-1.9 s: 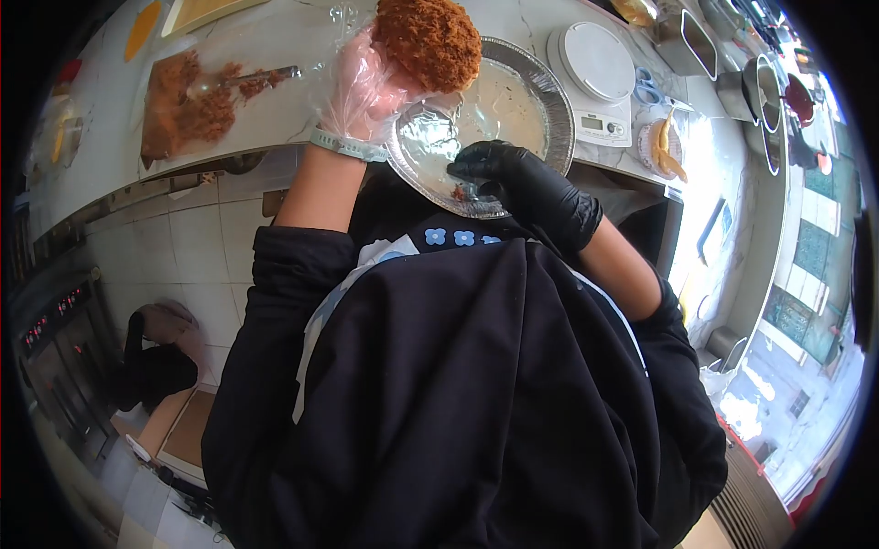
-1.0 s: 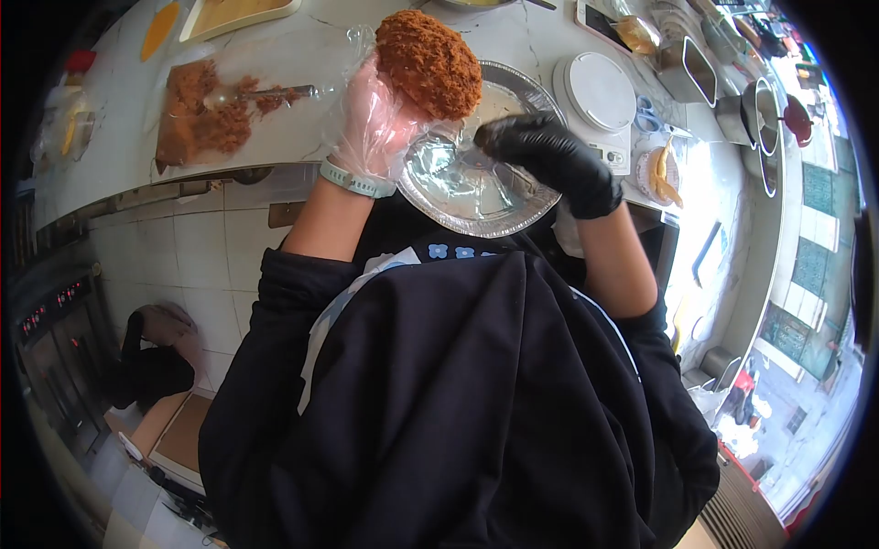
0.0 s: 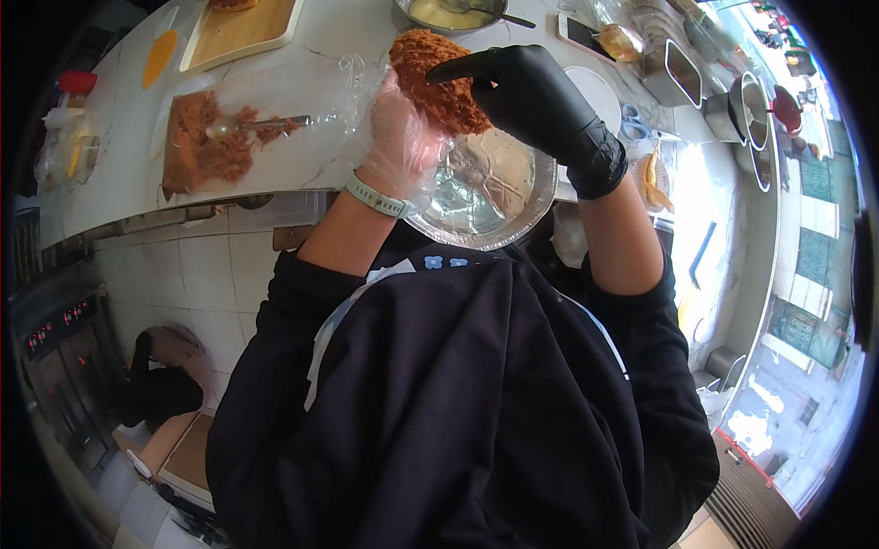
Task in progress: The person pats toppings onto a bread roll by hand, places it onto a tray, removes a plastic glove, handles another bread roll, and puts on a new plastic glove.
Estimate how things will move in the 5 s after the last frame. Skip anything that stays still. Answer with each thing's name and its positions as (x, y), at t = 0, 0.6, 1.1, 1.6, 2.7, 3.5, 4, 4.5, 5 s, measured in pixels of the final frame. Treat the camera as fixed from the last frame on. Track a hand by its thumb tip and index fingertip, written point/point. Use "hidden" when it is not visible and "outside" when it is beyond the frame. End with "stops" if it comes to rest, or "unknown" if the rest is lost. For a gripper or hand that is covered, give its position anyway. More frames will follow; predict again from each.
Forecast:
bread roll coated with meat floss: (434, 80) (439, 73) (446, 73) (436, 57) (454, 78) (489, 101) (474, 77) (422, 23) (374, 6)
clear plastic glove: (401, 140) (399, 140) (398, 138) (396, 137) (410, 145) (438, 172) (437, 153) (377, 107) (318, 85)
left hand: (404, 60)/(445, 44) (405, 59)/(455, 42) (395, 60)/(451, 44) (376, 58)/(443, 40) (405, 64)/(463, 48) (426, 94)/(478, 71) (418, 72)/(465, 47) (362, 24)/(414, 2) (314, 9)/outside
right hand: (461, 86)/(441, 73) (455, 130)/(436, 88) (453, 129)/(436, 78) (438, 143)/(420, 95) (462, 100)/(449, 37) (567, 88)/(523, 29) (549, 133)/(537, 60) (454, 145)/(442, 71) (399, 116)/(389, 49)

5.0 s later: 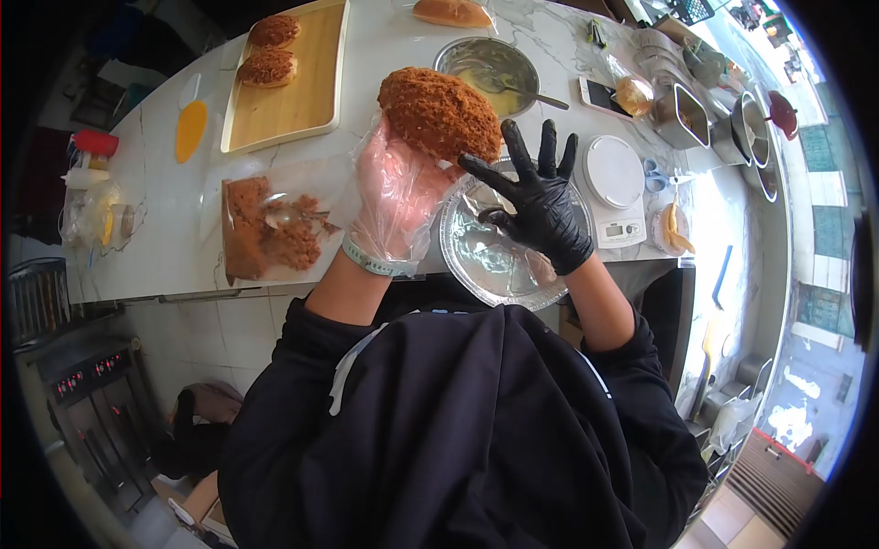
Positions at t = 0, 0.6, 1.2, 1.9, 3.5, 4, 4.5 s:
bread roll coated with meat floss: (439, 114) (453, 114) (447, 116) (447, 114) (249, 110) (262, 113) (262, 113)
clear plastic glove: (398, 195) (414, 195) (413, 202) (411, 203) (230, 149) (225, 137) (204, 180)
left hand: (382, 115)/(430, 94) (396, 113)/(441, 93) (390, 116)/(439, 92) (390, 118)/(443, 94) (260, 130)/(240, 124) (260, 150)/(245, 137) (200, 137)/(226, 135)
right hand: (473, 221)/(462, 162) (499, 184)/(496, 171) (504, 191)/(494, 171) (501, 159)/(503, 144) (659, 252)/(665, 231) (653, 253)/(659, 231) (586, 220)/(580, 204)

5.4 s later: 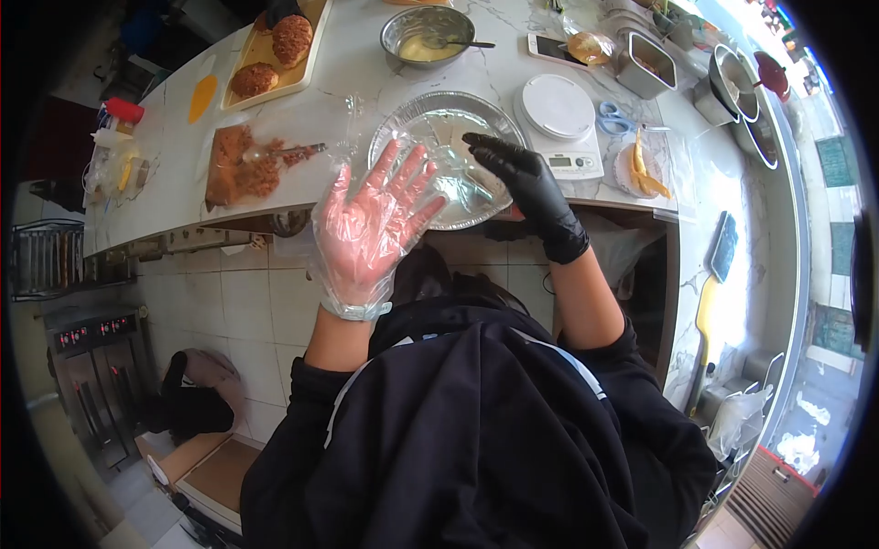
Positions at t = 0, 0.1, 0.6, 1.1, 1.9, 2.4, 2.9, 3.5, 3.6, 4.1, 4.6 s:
clear plastic glove: (368, 226) (369, 249) (386, 333) (335, 372) (595, 271) (581, 221) (612, 194) (659, 211) (660, 211) (666, 221) (652, 204)
left hand: (344, 166)/(397, 143) (342, 190)/(396, 163) (369, 277)/(426, 269) (323, 339)/(346, 323) (608, 212)/(646, 221) (625, 206)/(634, 193) (596, 163)/(621, 164) (476, 257)/(475, 252) (470, 276)/(468, 266) (458, 274)/(448, 286) (468, 307)/(462, 302)
right hand: (479, 171)/(469, 143) (503, 175)/(484, 146) (562, 265)/(514, 245) (521, 312)/(502, 307) (648, 221)/(638, 208) (661, 178)/(653, 169) (695, 176)/(685, 165) (735, 212)/(731, 200) (721, 217)/(730, 200) (740, 220)/(733, 207) (705, 209)/(722, 188)

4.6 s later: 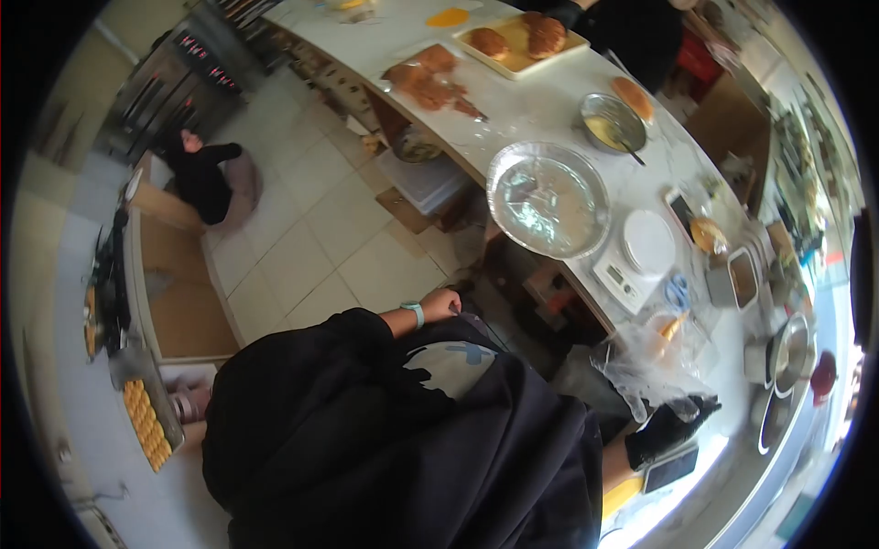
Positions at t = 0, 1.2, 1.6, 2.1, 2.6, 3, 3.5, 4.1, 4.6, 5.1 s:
clear plastic glove: (651, 368) (668, 325) (640, 243) (627, 201) (666, 296) (681, 343) (667, 346) (664, 354) (658, 347) (665, 364)
left hand: (457, 317)/(457, 309) (447, 299)/(459, 296) (430, 311)/(436, 304) (424, 313)/(439, 294) (457, 309)/(463, 300) (468, 323)/(472, 313) (454, 323)/(462, 310) (458, 321)/(461, 307) (448, 325)/(462, 311) (477, 273)/(471, 237)
right hand: (686, 405)/(713, 403) (725, 363)/(731, 342) (717, 268)/(718, 243) (710, 225)/(714, 206) (726, 329)/(750, 323) (729, 384)/(746, 373) (734, 385)/(738, 369) (727, 403)/(733, 386) (718, 386)/(730, 369) (719, 417)/(731, 402)

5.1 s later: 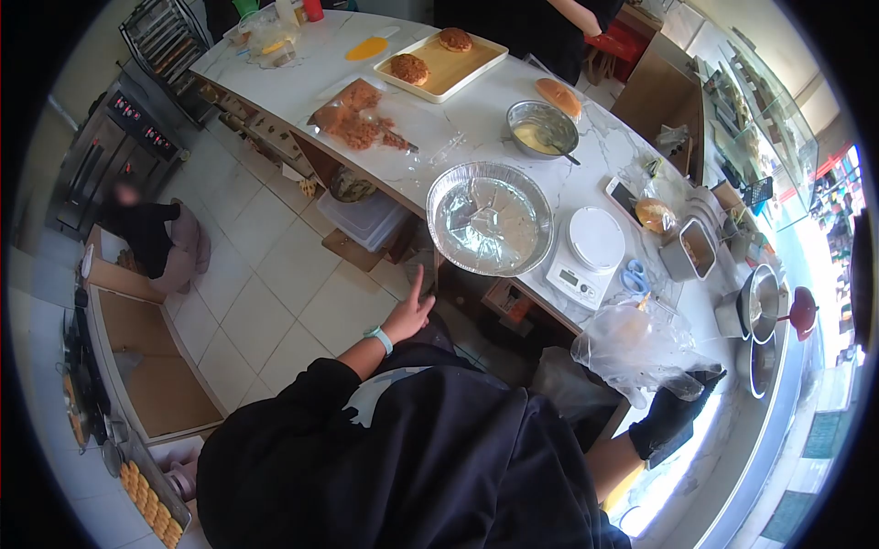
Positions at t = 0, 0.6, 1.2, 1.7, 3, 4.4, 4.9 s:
clear plastic glove: (637, 350) (635, 350) (624, 351) (624, 350) (559, 302) (559, 313) (561, 310)
left hand: (433, 304)/(420, 270) (435, 344)/(433, 330) (428, 345)/(428, 331) (431, 347)/(430, 333) (498, 327)/(512, 323) (532, 252)/(590, 284) (541, 242)/(604, 270)
right hand: (703, 386)/(712, 369) (701, 387)/(713, 370) (681, 371)/(700, 359) (683, 376)/(698, 363) (623, 311)/(645, 279) (671, 290)/(657, 282) (668, 301)/(658, 286)

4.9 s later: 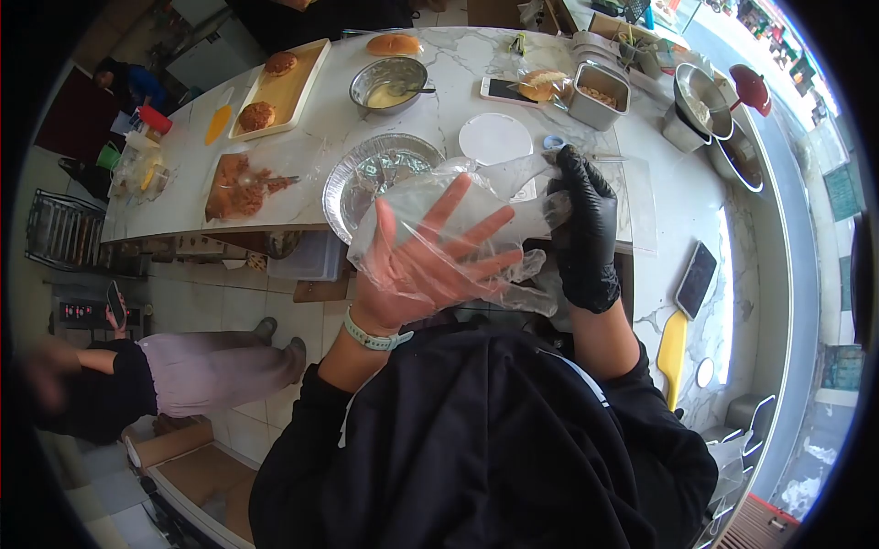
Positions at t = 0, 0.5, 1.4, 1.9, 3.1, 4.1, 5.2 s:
clear plastic glove: (453, 240) (378, 211) (340, 236) (367, 224) (355, 248) (493, 190) (571, 237)
left hand: (383, 196)/(468, 175) (362, 200)/(369, 150) (282, 219)/(332, 168) (320, 192)/(373, 163) (296, 216)/(357, 170) (438, 181)/(484, 167) (397, 56)/(413, 25)
right hand: (567, 157)/(550, 149) (443, 252)/(450, 217) (380, 307)/(378, 290) (397, 302)/(398, 287) (383, 235)/(359, 190) (587, 134)/(570, 134) (645, 244)/(653, 256)

